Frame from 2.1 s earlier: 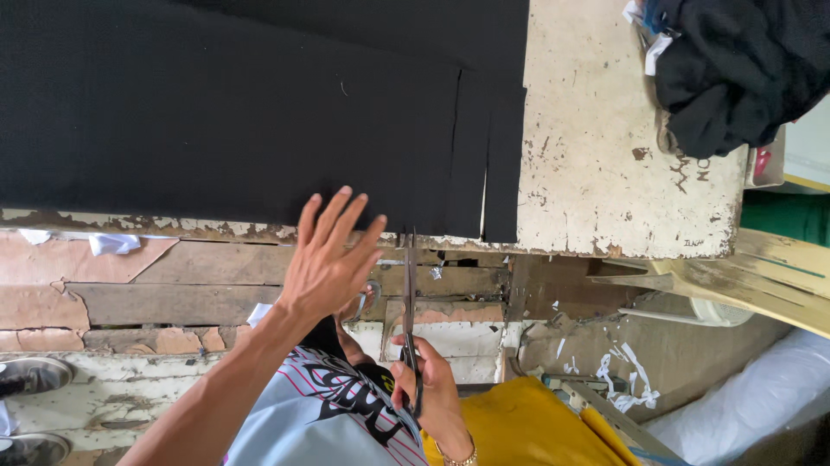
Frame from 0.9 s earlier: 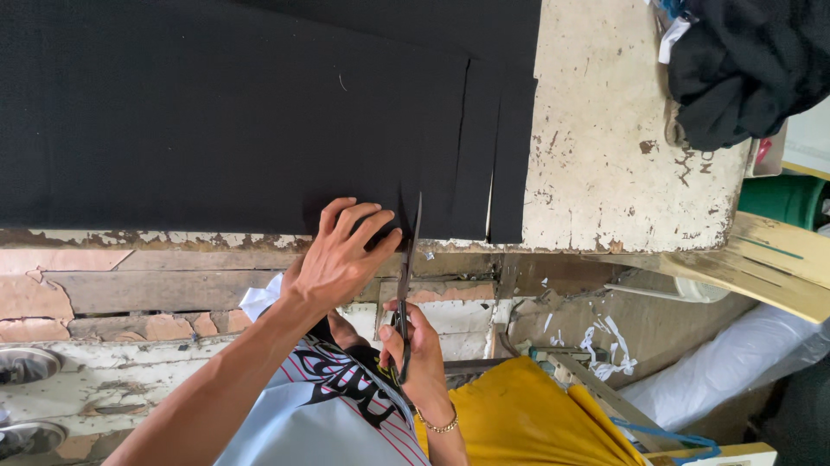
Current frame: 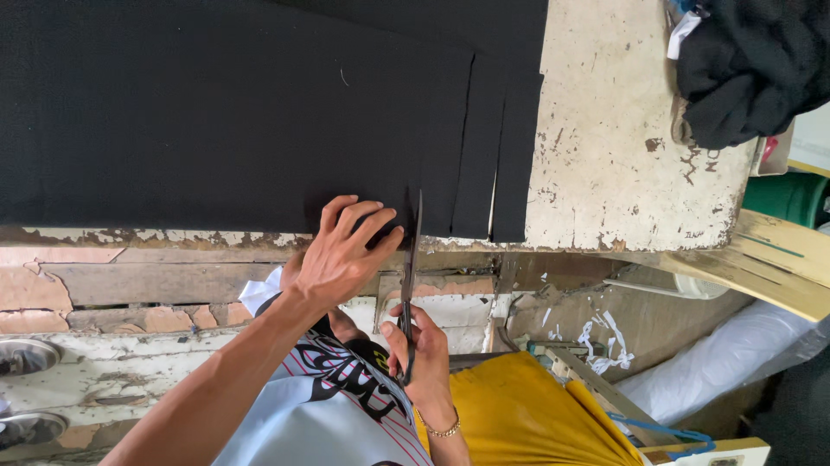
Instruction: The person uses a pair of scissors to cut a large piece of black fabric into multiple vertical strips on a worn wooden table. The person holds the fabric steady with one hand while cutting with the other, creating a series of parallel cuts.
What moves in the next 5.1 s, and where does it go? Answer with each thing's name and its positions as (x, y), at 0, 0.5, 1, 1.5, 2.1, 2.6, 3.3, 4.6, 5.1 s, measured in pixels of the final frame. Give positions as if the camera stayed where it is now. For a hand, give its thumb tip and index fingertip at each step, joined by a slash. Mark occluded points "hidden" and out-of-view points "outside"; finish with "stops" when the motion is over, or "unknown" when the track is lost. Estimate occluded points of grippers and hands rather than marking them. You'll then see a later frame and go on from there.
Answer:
black-handled metal scissors: (410, 281) (411, 286) (413, 253) (415, 254) (419, 221) (423, 189) (423, 175) (427, 136) (427, 129)
right hand: (384, 321)/(388, 319) (384, 329)/(390, 328) (387, 294)/(390, 292) (388, 294)/(394, 287) (388, 263)/(389, 254) (400, 228)/(400, 238) (400, 211)/(408, 234) (397, 176)/(412, 193) (394, 169)/(403, 182)

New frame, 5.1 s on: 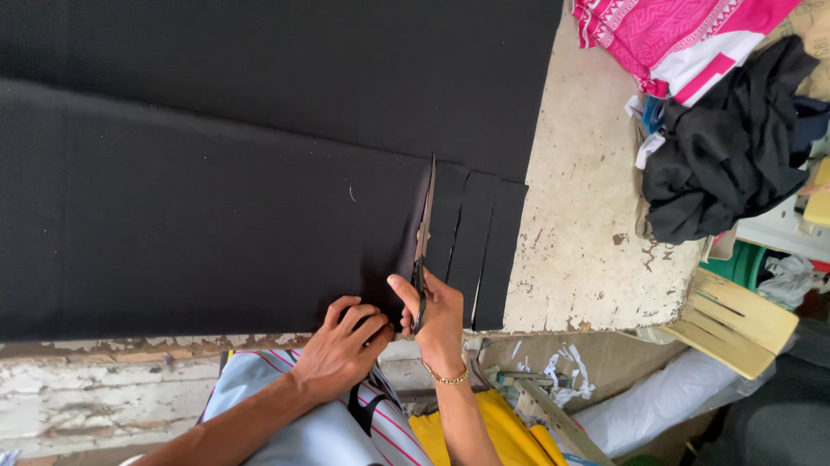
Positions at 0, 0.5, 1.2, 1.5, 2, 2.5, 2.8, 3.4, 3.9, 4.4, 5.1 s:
black-handled metal scissors: (421, 242) (440, 329) (431, 311) (430, 289) (430, 255) (430, 265) (439, 353) (380, 420) (373, 422) (357, 395) (352, 385)
left hand: (383, 330)/(385, 330) (399, 355)/(414, 307) (398, 363)/(413, 321) (399, 359)/(411, 319) (399, 357)/(406, 319) (398, 360)/(406, 323) (401, 365)/(413, 322) (335, 369)/(324, 319) (352, 378)/(357, 340) (335, 344)/(340, 349) (328, 346)/(343, 349)
right hand: (390, 279)/(396, 288) (429, 374)/(416, 358) (414, 340)/(409, 338) (414, 325)/(411, 322) (409, 286)/(403, 289) (411, 295)/(402, 302) (419, 401)/(416, 375) outside/(363, 442) outside/(355, 443) (328, 449)/(336, 410) (320, 435)/(331, 413)

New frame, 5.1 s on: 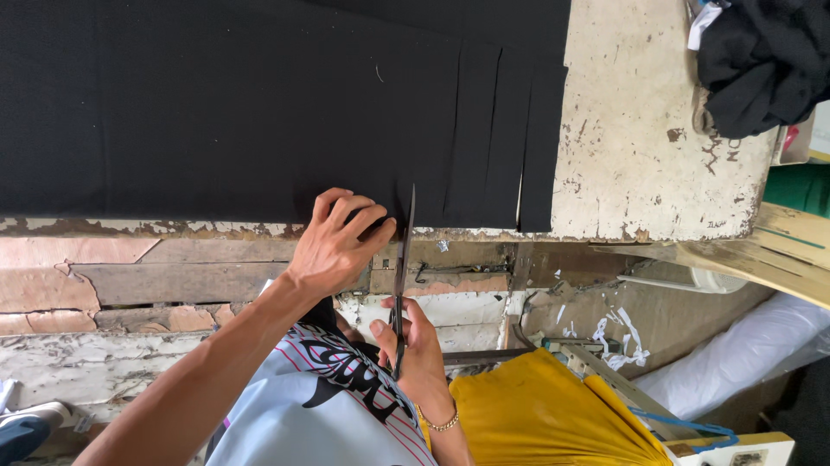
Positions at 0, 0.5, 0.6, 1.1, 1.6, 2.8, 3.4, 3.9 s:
black-handled metal scissors: (401, 276) (402, 276) (402, 276) (403, 280) (408, 273) (411, 219) (414, 195) (414, 188)
right hand: (372, 319)/(381, 310) (374, 319)/(382, 314) (374, 318)/(383, 314) (371, 321)/(385, 325) (376, 312)/(386, 304) (379, 255)/(386, 258) (389, 232)/(396, 250) (386, 224)/(398, 244)

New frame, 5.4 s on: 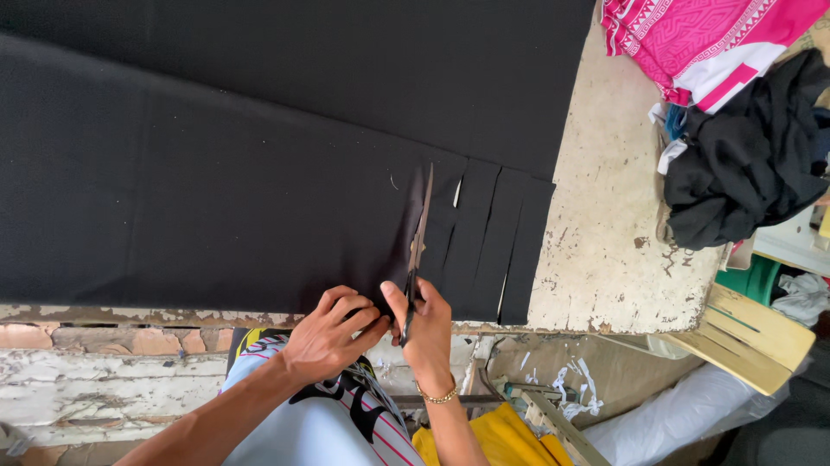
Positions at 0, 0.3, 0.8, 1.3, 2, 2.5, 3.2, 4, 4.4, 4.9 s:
black-handled metal scissors: (416, 252) (415, 254) (423, 227) (423, 226) (432, 264) (447, 397) (394, 413) (370, 410) (351, 399) (348, 372)
left hand: (377, 319)/(383, 318) (376, 321)/(382, 318) (380, 320)/(384, 319) (381, 321)/(383, 319) (405, 331)/(411, 303) (419, 363)/(420, 326) (354, 347)/(348, 310) (333, 354)/(344, 308) (331, 335)/(332, 322) (332, 322)/(343, 318)
right hand: (386, 283)/(394, 299) (384, 288)/(395, 307) (397, 256)/(404, 278) (396, 256)/(403, 280) (419, 297)/(414, 318) (430, 442)/(429, 412) outside/(385, 427) (353, 462)/(357, 427) (329, 454)/(334, 413) (315, 424)/(326, 390)

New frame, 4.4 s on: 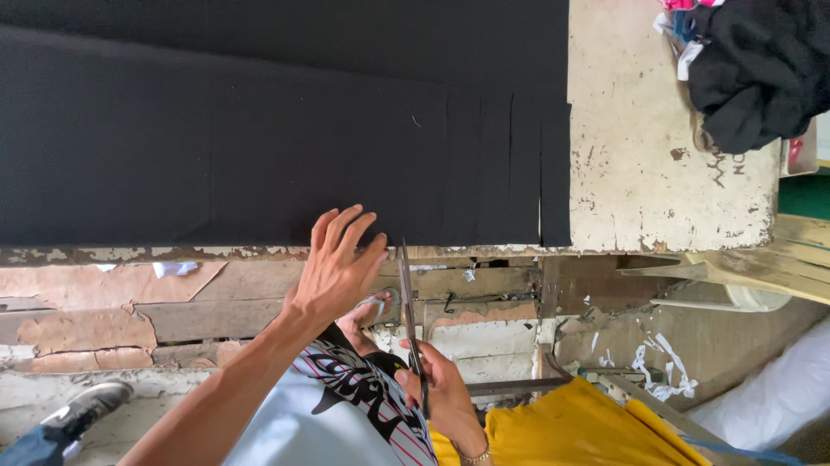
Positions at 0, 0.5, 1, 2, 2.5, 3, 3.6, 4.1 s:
black-handled metal scissors: (411, 325) (403, 294) (402, 285) (405, 290) (406, 288) (407, 263) (408, 242) (408, 230)
right hand: (398, 372)/(398, 343) (380, 336)/(387, 318) (378, 324)/(384, 311) (382, 326)/(390, 330) (385, 323)/(387, 323) (383, 297)/(390, 299) (385, 276)/(389, 279) (383, 264)/(386, 272)

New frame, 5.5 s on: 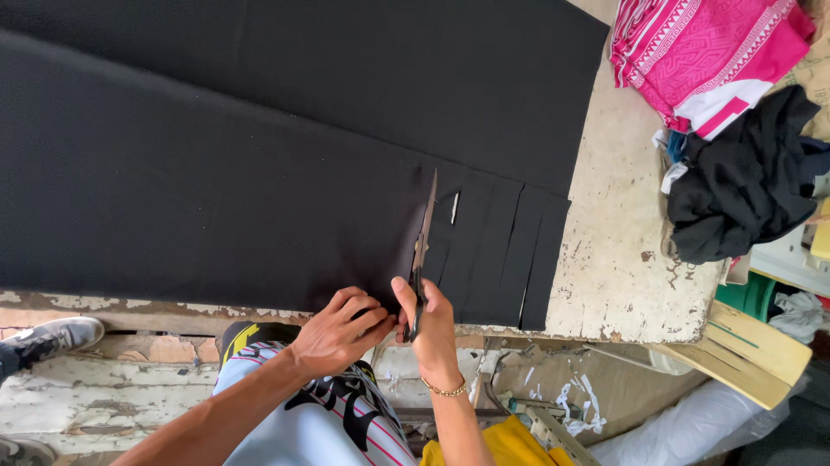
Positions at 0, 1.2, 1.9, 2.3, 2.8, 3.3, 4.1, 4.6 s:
black-handled metal scissors: (420, 252) (424, 232) (437, 259) (462, 373) (430, 406) (386, 412) (347, 383) (349, 367)
left hand: (385, 329)/(384, 328) (386, 320)/(390, 317) (402, 344)/(411, 302) (396, 363)/(416, 315) (413, 372)/(423, 324) (357, 363)/(364, 322) (332, 322)/(341, 317) (331, 322)/(345, 318)
right hand: (394, 280)/(396, 294) (391, 261)/(404, 280) (420, 296)/(417, 295) (447, 419)/(438, 395) (411, 455)/(407, 425) outside/(372, 433) (315, 429)/(324, 399) (315, 412)/(325, 391)

